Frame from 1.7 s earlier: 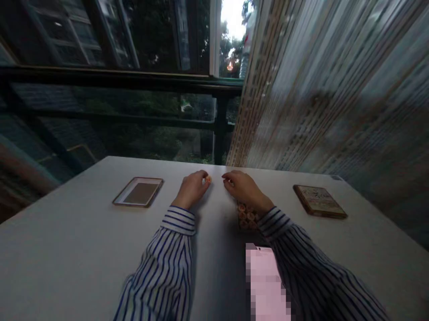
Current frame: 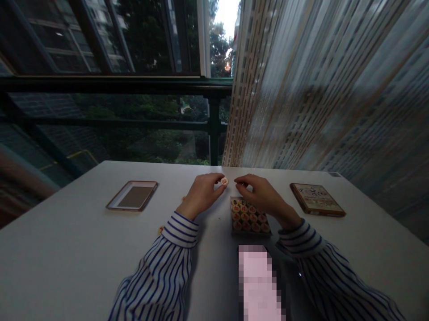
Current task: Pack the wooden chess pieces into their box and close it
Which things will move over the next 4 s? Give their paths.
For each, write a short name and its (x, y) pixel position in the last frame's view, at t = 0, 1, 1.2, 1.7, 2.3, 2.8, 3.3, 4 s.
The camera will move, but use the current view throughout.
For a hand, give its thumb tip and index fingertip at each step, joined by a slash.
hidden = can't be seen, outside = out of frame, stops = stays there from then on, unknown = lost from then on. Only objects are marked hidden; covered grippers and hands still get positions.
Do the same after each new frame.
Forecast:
round wooden chess piece with red character: (225, 181) (235, 185) (235, 186) (234, 187) (232, 185) (233, 184) stops
left hand: (225, 185)/(226, 178) (237, 190)/(237, 183) (234, 186)/(234, 183) (233, 185)/(234, 183) (231, 182)/(230, 180) (233, 183)/(232, 180) (233, 183)/(233, 181) (234, 184)/(235, 184)

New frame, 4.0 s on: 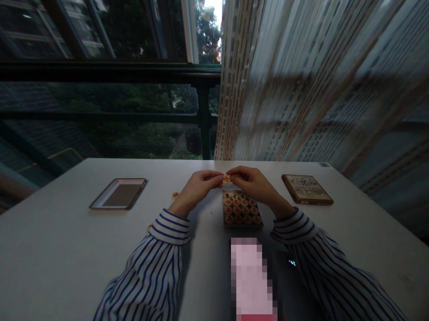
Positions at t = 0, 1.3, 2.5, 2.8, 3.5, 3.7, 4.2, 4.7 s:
round wooden chess piece with red character: (227, 178) (226, 179) (229, 187) (232, 188) (231, 191) stops
left hand: (225, 177)/(226, 177) (226, 178)/(226, 178) (220, 188)/(221, 184) (219, 189)/(220, 185) (218, 192)/(220, 187) (218, 192)/(220, 187) (218, 193)/(220, 190) (217, 194)/(220, 191)
right hand: (231, 178)/(225, 175) (228, 184)/(223, 176) (229, 190)/(228, 185) (232, 191)/(231, 185) (231, 194)/(230, 189) (231, 195)/(230, 190) stops

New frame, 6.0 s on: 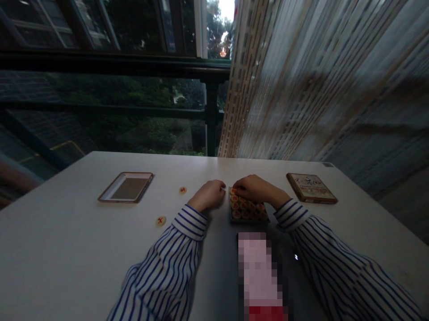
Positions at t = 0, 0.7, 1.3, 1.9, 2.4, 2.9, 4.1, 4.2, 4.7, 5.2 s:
left hand: (224, 191)/(226, 188) (223, 190)/(226, 188) (223, 187)/(225, 184) (223, 190)/(224, 184) (229, 217)/(229, 209) (231, 221)/(235, 214) (176, 243)/(178, 232) (165, 245)/(166, 232) (163, 244)/(158, 234) (167, 249)/(163, 234)
right hand: (236, 191)/(234, 191) (236, 191)/(234, 191) (251, 188)/(247, 189) (267, 200)/(259, 196) (266, 204)/(256, 199) (266, 205)/(256, 199) (250, 206)/(241, 200) (239, 209)/(230, 203) (206, 222)/(197, 218) (190, 237)/(183, 235)

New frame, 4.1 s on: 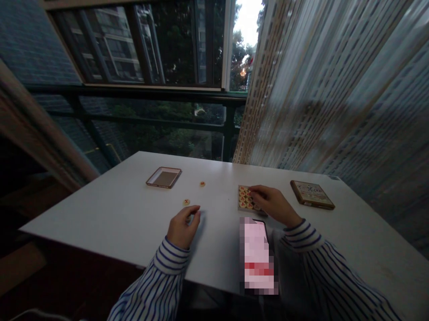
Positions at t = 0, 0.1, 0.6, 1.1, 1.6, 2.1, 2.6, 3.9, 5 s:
round wooden chess piece with dark character: hidden hidden hidden (189, 217) (188, 218) (189, 216) (192, 208) (211, 183) (224, 178)
left hand: (199, 213)/(200, 208) (192, 213)/(192, 207) (188, 216)/(185, 210) (189, 222)/(187, 212) (188, 220)/(188, 212) (188, 219)/(187, 211) (193, 211)/(191, 201) (212, 187)/(210, 179) (227, 181)/(223, 175)
right hand: (252, 194)/(247, 191) (244, 195)/(238, 192) (220, 202)/(214, 200) (208, 214)/(202, 214) (207, 217)/(202, 216) (208, 215)/(202, 215) (211, 211)/(205, 210) (220, 199)/(216, 197) (235, 188)/(230, 185)

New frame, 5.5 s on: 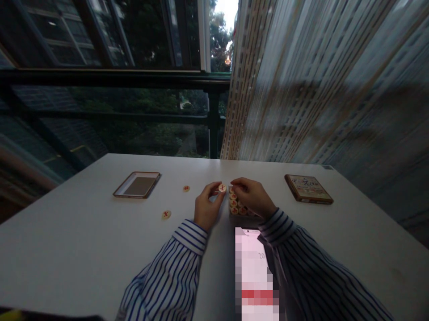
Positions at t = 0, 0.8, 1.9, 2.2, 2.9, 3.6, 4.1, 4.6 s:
round wooden chess piece with dark character: (222, 187) (232, 192) (235, 192) (235, 192) (238, 190) (243, 185) (241, 187) (241, 189)
left hand: (224, 192)/(221, 183) (233, 197)/(229, 189) (232, 195)/(232, 192) (232, 194)/(232, 191) (231, 193)/(232, 192) (230, 197)/(231, 195) stops
right hand: (235, 187)/(230, 184) (235, 192)/(231, 190) (237, 192)/(233, 192) (239, 196)/(232, 190) (241, 195)/(236, 188) (244, 189)/(241, 184) (242, 190)/(240, 186) (243, 191)/(239, 187)

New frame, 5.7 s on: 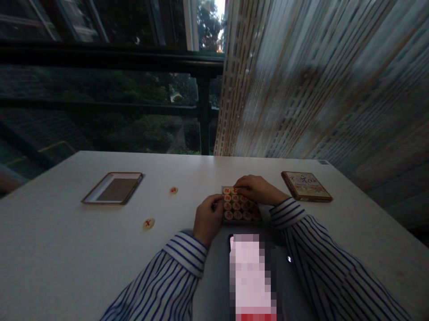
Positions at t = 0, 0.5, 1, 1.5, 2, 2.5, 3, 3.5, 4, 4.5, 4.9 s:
left hand: (223, 201)/(226, 197) (222, 201)/(225, 197) (222, 201)/(225, 197) (222, 201)/(225, 197) (223, 203)/(224, 197) (223, 203)/(225, 197) (223, 203)/(225, 197) (223, 204)/(225, 197) (224, 203)/(225, 197) (217, 198)/(218, 193) (211, 198)/(212, 192)
right hand: (238, 190)/(233, 189) (238, 191)/(234, 189) (238, 191)/(234, 189) (240, 189)/(236, 186) (247, 185)/(244, 186) (247, 187)/(244, 187) (247, 186)/(244, 188) (247, 187)/(244, 187) (248, 182)/(245, 180) (247, 180)/(243, 177) (239, 183)/(232, 179)

